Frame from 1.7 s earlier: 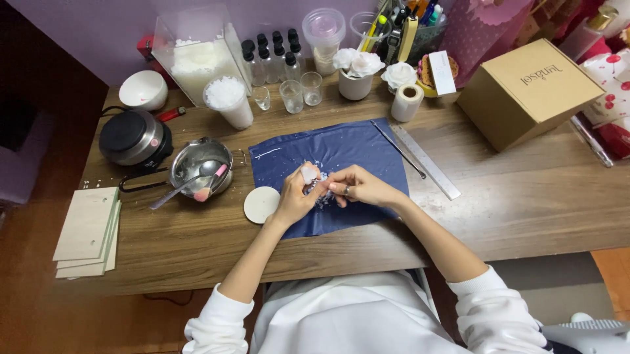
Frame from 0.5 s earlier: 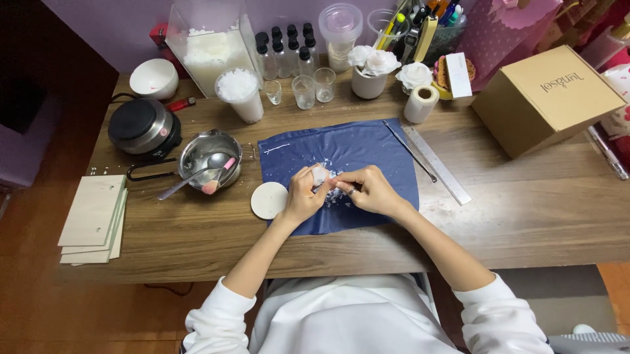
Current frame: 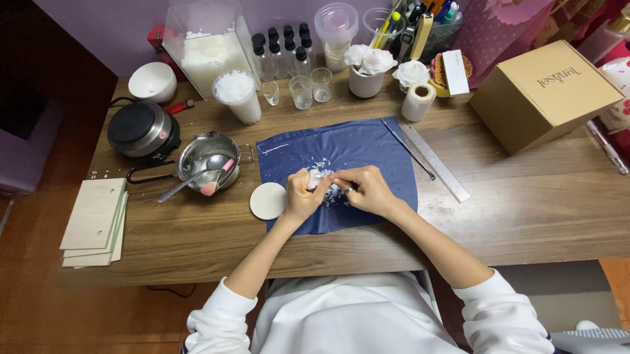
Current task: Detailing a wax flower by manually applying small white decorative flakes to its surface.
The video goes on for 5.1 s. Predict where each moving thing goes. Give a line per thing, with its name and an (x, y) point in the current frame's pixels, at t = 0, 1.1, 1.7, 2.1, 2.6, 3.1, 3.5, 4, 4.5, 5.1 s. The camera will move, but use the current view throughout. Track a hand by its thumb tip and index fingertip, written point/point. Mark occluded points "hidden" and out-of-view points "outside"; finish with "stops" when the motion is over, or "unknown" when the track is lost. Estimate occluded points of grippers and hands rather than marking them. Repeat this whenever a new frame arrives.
small white wax piece: (315, 178) (312, 176) (316, 174) (313, 175) (310, 171) (313, 163) (308, 159) (313, 162) (317, 167) (317, 170)
left hand: (330, 175)/(311, 193) (330, 176)/(309, 191) (336, 176)/(325, 186) (328, 176)/(317, 188) (330, 169)/(311, 188) (324, 165)/(318, 176) (314, 160)/(312, 171) (328, 169)/(318, 171) (336, 175)/(331, 164) (331, 174)/(321, 182)
right hand: (335, 179)/(329, 181) (336, 178)/(332, 179) (335, 184)/(334, 193) (331, 180)/(328, 182) (338, 171)/(336, 176) (340, 168)/(332, 168) (351, 173)/(330, 158) (339, 173)/(335, 176) (337, 174)/(334, 178) (335, 180)/(334, 181)

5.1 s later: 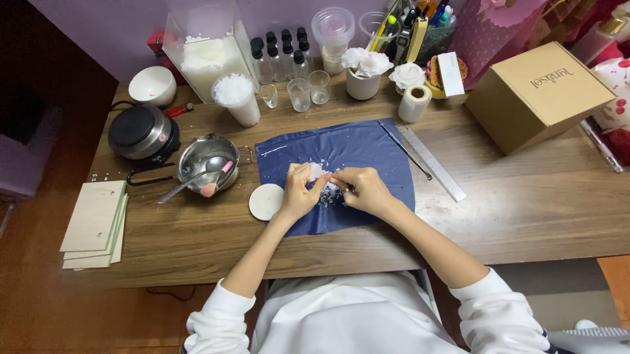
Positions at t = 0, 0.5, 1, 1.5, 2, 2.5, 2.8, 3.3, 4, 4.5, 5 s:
thin metal carving tool: (360, 182) (363, 180) (362, 180) (363, 181) (365, 177) (367, 176) stops
left hand: (329, 175)/(319, 183) (331, 175)/(309, 191) (335, 177)/(324, 179) (328, 177)/(323, 186) (330, 174)/(314, 191) (331, 175)/(317, 195) (332, 177)/(317, 196) (331, 180)/(314, 198) (327, 171)/(325, 168) (322, 170)/(321, 163) (330, 176)/(329, 176)
right hand: (334, 181)/(333, 182) (341, 182)/(337, 183) (339, 179)/(339, 185) (337, 181)/(337, 187) (349, 182)/(337, 181) (349, 183)/(339, 179) (351, 184)/(337, 175) (351, 183)/(334, 174) (345, 173)/(337, 171) (342, 170)/(338, 172) (338, 170)/(341, 174)

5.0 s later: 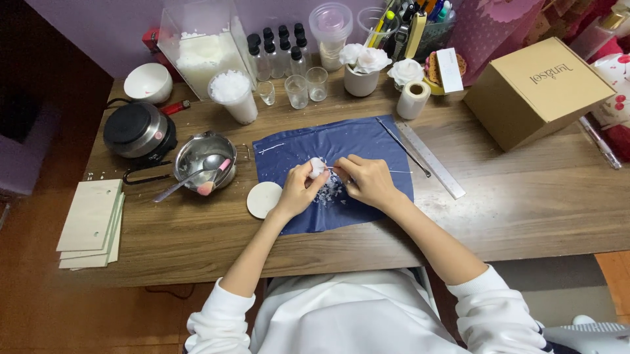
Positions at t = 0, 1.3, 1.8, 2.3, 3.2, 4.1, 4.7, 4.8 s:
left hand: (328, 174)/(327, 173) (324, 179)/(313, 188) (327, 179)/(316, 187) (326, 176)/(311, 187) (330, 179)/(317, 186) stops
right hand: (336, 168)/(339, 172) (334, 179)/(340, 188) (346, 169)/(356, 179) (339, 172)/(346, 182) (340, 169)/(346, 175) (340, 167)/(348, 177) (338, 170)/(347, 182) (338, 170)/(347, 183)

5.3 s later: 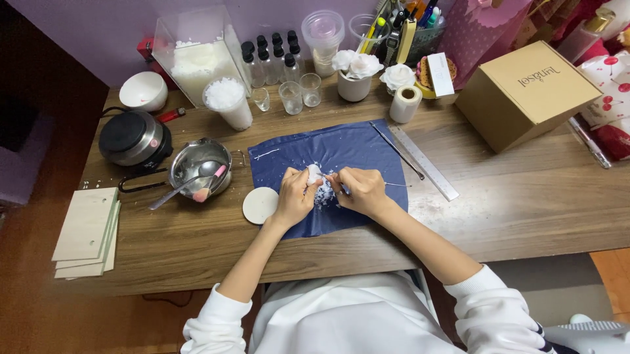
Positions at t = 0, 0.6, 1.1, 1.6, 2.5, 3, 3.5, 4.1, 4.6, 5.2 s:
small white wax piece: (314, 174) (313, 174) (315, 175) (310, 169) (300, 163) (315, 170) (315, 172) (314, 174) (317, 174) (307, 166)
right hand: (333, 175)/(341, 188) (331, 177)/(341, 190) (330, 182)/(341, 191) (335, 172)/(342, 178) (335, 167)/(340, 174) (334, 169)/(331, 168) (340, 174)/(331, 172) (342, 184)/(324, 174) (341, 177)/(331, 174) (330, 175)/(344, 176)

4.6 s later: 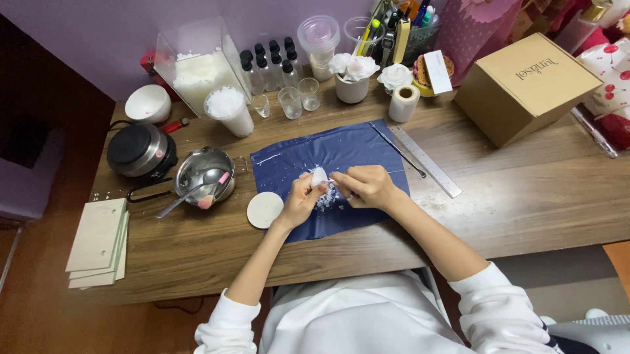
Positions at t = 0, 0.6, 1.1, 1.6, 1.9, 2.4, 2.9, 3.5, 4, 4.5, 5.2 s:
small white wax piece: (319, 177) (308, 169) (309, 168) (318, 174) (317, 177) (317, 177) (315, 177) (315, 175) (312, 171) (309, 169) (315, 172)
left hand: (326, 183)/(325, 194) (323, 176)/(320, 181) (320, 179)/(320, 172) (324, 181)/(318, 186) (324, 181)/(319, 190) (323, 183)/(318, 192) (322, 182)/(318, 191) (320, 182)/(313, 192) (321, 178)/(306, 190) (317, 175)/(310, 186) (321, 177)/(312, 190)
right hand: (342, 179)/(332, 177) (331, 177)/(345, 177) (335, 168)/(340, 173) (343, 172)/(333, 171) (347, 179)/(334, 174) (347, 182)/(334, 173) (347, 186)/(327, 176) (343, 182)/(332, 184) (332, 177)/(352, 180) (329, 173)/(355, 180) (332, 171)/(334, 172)

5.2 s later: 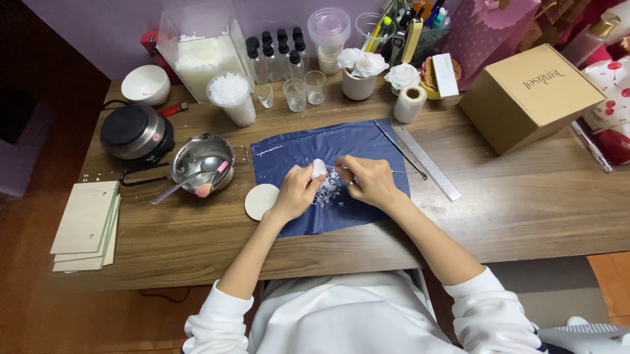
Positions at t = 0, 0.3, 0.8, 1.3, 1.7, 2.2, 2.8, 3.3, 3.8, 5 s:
thin metal carving tool: (370, 169) (373, 173) (372, 178) (374, 177) (369, 177) (372, 179) (365, 178) (377, 168) (374, 167) (361, 184)
left hand: (325, 173)/(315, 186) (328, 180)/(316, 188) (328, 182)/(315, 190) (326, 179)/(313, 190) (328, 178)/(322, 186) (327, 179)/(321, 186) (330, 183)/(316, 195) (320, 169)/(312, 179) (317, 167)/(320, 174) (327, 176)/(325, 170)
right hand: (337, 168)/(339, 169) (339, 170)/(346, 178) (338, 177)/(343, 184) (336, 174)/(342, 182) (337, 174)/(343, 184) (335, 176)/(344, 186) (334, 180)/(341, 188) (331, 180)/(352, 176) (338, 168)/(346, 172) (337, 183)/(334, 192)

